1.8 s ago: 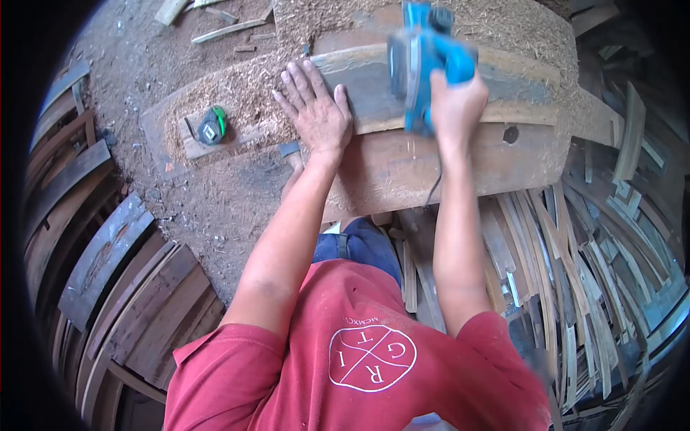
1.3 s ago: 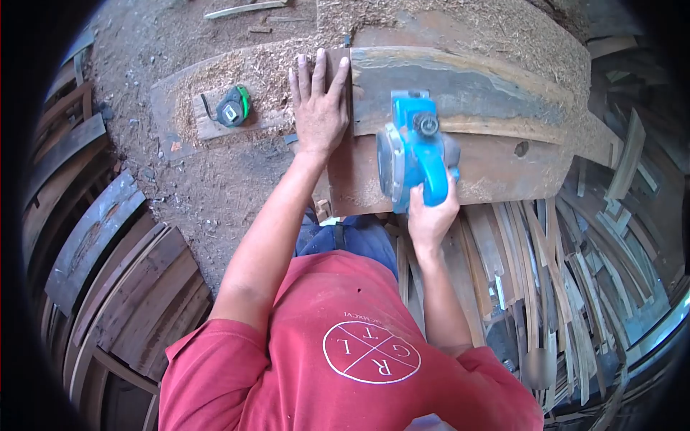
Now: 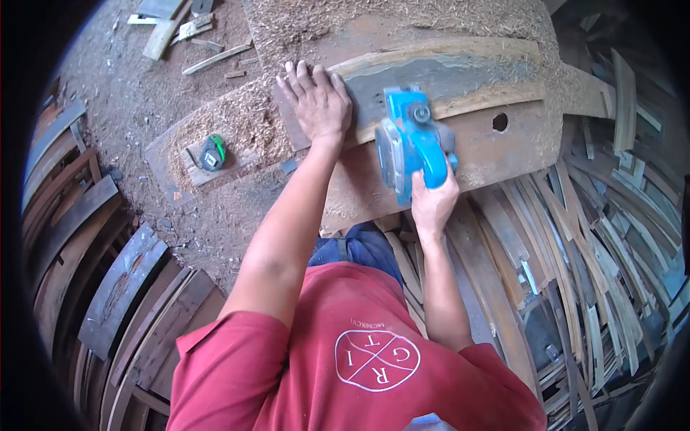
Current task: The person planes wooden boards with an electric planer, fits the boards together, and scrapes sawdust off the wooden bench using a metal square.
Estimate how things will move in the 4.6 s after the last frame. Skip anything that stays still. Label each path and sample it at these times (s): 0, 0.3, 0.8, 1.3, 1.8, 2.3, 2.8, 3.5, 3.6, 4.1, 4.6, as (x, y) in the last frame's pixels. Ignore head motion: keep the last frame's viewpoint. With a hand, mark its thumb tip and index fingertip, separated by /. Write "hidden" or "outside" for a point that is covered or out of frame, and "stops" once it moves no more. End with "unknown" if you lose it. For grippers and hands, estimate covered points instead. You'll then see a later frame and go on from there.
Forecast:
blue electric planer: (414, 145) (415, 42) (443, 86) (449, 144) (457, 27) (478, 97) (488, 120) (505, 66) (505, 111) (506, 34) (519, 88)
wide wooden board with grey patch: (420, 82) (441, 81) (426, 78) (433, 77) (429, 82) (437, 75) (445, 77) (453, 79) (449, 76) stops
left hand: (337, 74)/(318, 67) (344, 76)/(319, 68) (350, 76)/(321, 66) (348, 78)/(320, 67) (347, 76)/(320, 65) (393, 80)/(376, 49) stops
right hand: (421, 169)/(437, 145) (428, 40)/(436, 36) (449, 103)/(456, 97) (454, 173)/(465, 159) (469, 23)/(475, 22) (484, 118)/(493, 106) (494, 144)/(501, 135) (514, 74)/(517, 65) (511, 131)/(517, 118) (521, 33)/(522, 31) (529, 102)/(531, 97)

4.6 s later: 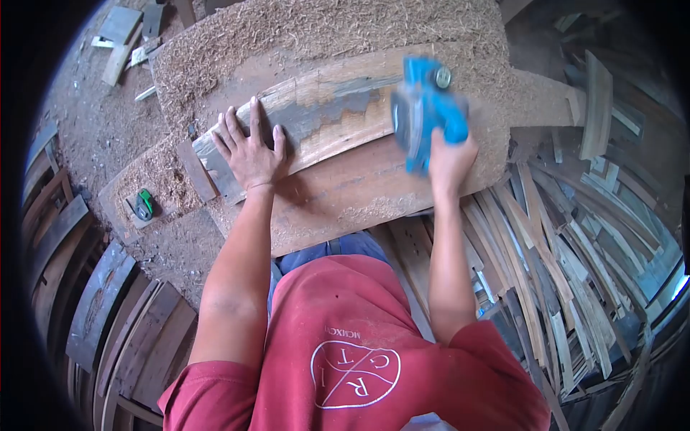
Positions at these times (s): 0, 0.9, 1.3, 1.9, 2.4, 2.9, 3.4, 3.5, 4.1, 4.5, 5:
blue electric planer: (429, 113) (455, 57) (461, 128) (480, 75) (486, 59) (471, 142) (522, 190) (543, 168) (554, 127) (575, 152) (575, 152)
wide wooden board with grey patch: (336, 108) (342, 105) (346, 104) (354, 103) (354, 101) (354, 97) (367, 111) (379, 109) (399, 171) (363, 155) (443, 205)
left hand: (278, 126)/(257, 97) (276, 125)/(258, 97) (274, 126)/(256, 98) (275, 124)/(257, 97) (276, 124)/(260, 96) (272, 124)/(254, 99) (414, 116)/(411, 88) (473, 109)/(468, 78) (465, 198)/(460, 187) (435, 186)/(416, 189) (472, 224)/(461, 222)
right hand: (440, 130)/(445, 122) (468, 55)/(472, 50) (471, 145)/(477, 136) (490, 76)/(493, 74) (498, 59)/(501, 53) (478, 155)/(488, 142) (526, 191)/(527, 182) (540, 173)/(544, 162) (554, 126)/(554, 114) (510, 151)/(508, 132) (514, 179)/(497, 166)

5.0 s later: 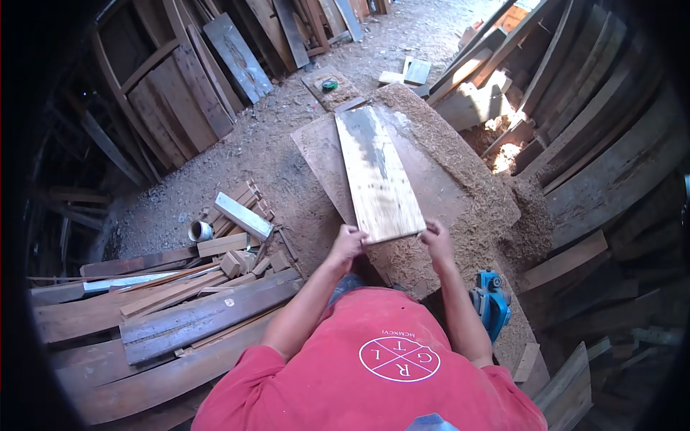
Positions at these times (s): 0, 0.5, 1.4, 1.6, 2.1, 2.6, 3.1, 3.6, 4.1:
blue electric planer: (491, 304) (491, 304) (491, 304) (491, 304) (491, 304) (491, 304) (486, 293) (479, 250) (435, 180)
wide wooden board with grey patch: (377, 172) (368, 131) (383, 132) (387, 131) (385, 143) (391, 168) (397, 167) (400, 166) (392, 163)
left hand: (365, 232)/(362, 229) (307, 154)/(322, 151) (387, 149)/(378, 129) (392, 149)/(383, 132) (372, 143)/(363, 128) (394, 225)/(383, 209) (414, 227)/(396, 207) (420, 242)/(404, 211) (379, 165)/(364, 160)
right hand: (421, 233)/(419, 219) (419, 181)/(415, 143) (401, 186)/(387, 180) (401, 185)/(386, 180) (419, 188)/(410, 179) (476, 251)/(495, 238) (488, 309)/(493, 309) (479, 268)/(487, 268) (447, 198)/(449, 180)

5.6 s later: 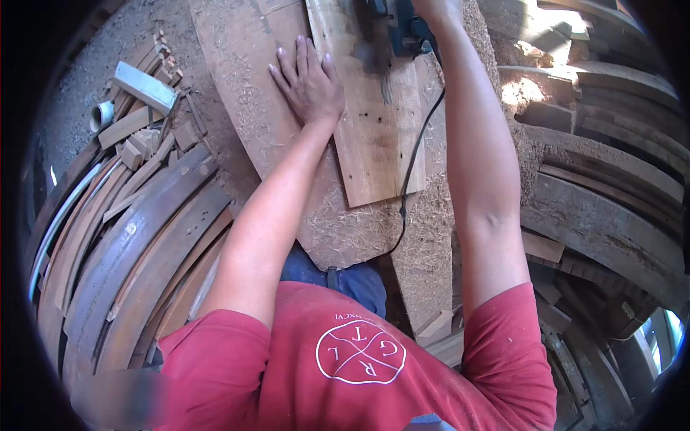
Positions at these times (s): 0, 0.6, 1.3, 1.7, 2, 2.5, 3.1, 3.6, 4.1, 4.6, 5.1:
blue electric planer: (399, 19) (422, 141) (411, 120) (400, 150) (373, 32) (394, 226) (352, 40) (372, 199) (327, 52) (351, 194) (286, 38)
wide wooden board with grey patch: (364, 70) (365, 67) (363, 68) (361, 62) (361, 65) (361, 69) (352, 84) stops
right hand: outside (437, 169)/(446, 155) (428, 136)/(441, 118) (415, 188)/(430, 163) outside (401, 259)/(418, 237) (382, 12)/(395, 7) (384, 237)/(400, 213) (358, 11)/(371, 3) (365, 235)/(381, 209) outside

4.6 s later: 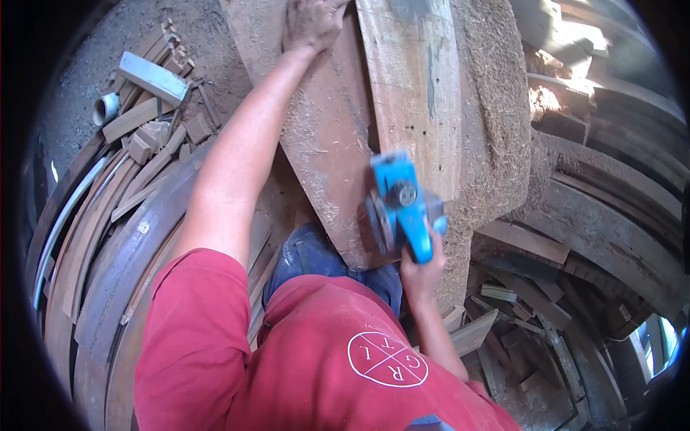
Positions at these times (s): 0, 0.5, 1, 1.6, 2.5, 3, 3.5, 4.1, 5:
blue electric planer: (403, 209) (375, 41) (399, 179) (379, 45) (388, 15) (432, 218) (419, 31) (448, 203) (459, 217)
left hand: (345, 2)/outside outside outside (322, 1)/outside (306, 3)/outside (361, 19)/outside (345, 11)/outside (368, 30)/outside (366, 34)/outside
right hand: (408, 245)/(424, 221) (398, 2)/(406, 1) (409, 214)/(424, 188) (398, 34)/(409, 30) outside (436, 246)/(452, 225) outside (454, 231)/(467, 216) (464, 238)/(476, 223)

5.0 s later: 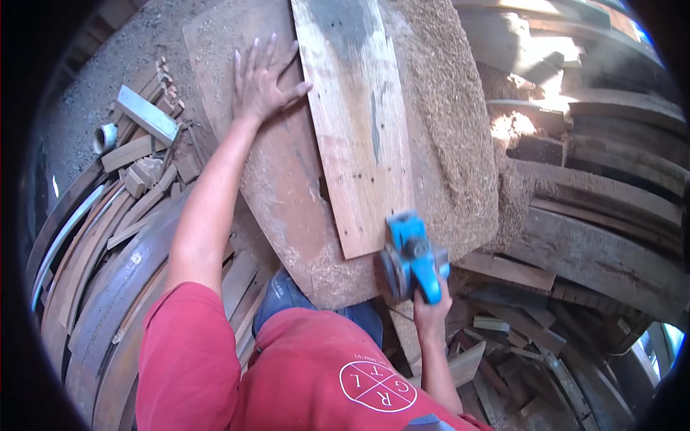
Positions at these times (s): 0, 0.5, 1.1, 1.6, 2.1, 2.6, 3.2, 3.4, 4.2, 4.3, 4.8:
blue electric planer: (414, 259) (396, 84) (405, 176) (422, 308) (421, 313) (419, 313) (419, 311) (421, 311) (424, 350) (420, 353) (399, 302)
wide wooden board with grey patch: (356, 113) (347, 94) (351, 127) (363, 130) (423, 412) outside (410, 383) (410, 308) (379, 195) (371, 164) (358, 80)
left hand: (311, 88)/(299, 42) (312, 91)/(300, 47) (311, 87)/(300, 43) (373, 263)/(399, 223) (346, 328)/(307, 272) (350, 357)/(342, 242) (396, 285)/(378, 277) (384, 278)/(372, 274) (393, 251)/(364, 237) (391, 247)/(357, 226) (391, 256)/(374, 226)
right hand: (420, 279)/(432, 263) (413, 83)/(420, 74) (419, 190)/(433, 171) (416, 326)/(425, 319) (420, 321)/(428, 315) (417, 320)/(428, 312) (416, 320)/(428, 309) (417, 321)/(427, 313) (428, 365)/(437, 354) (421, 368)/(431, 356) (421, 319)/(436, 292)

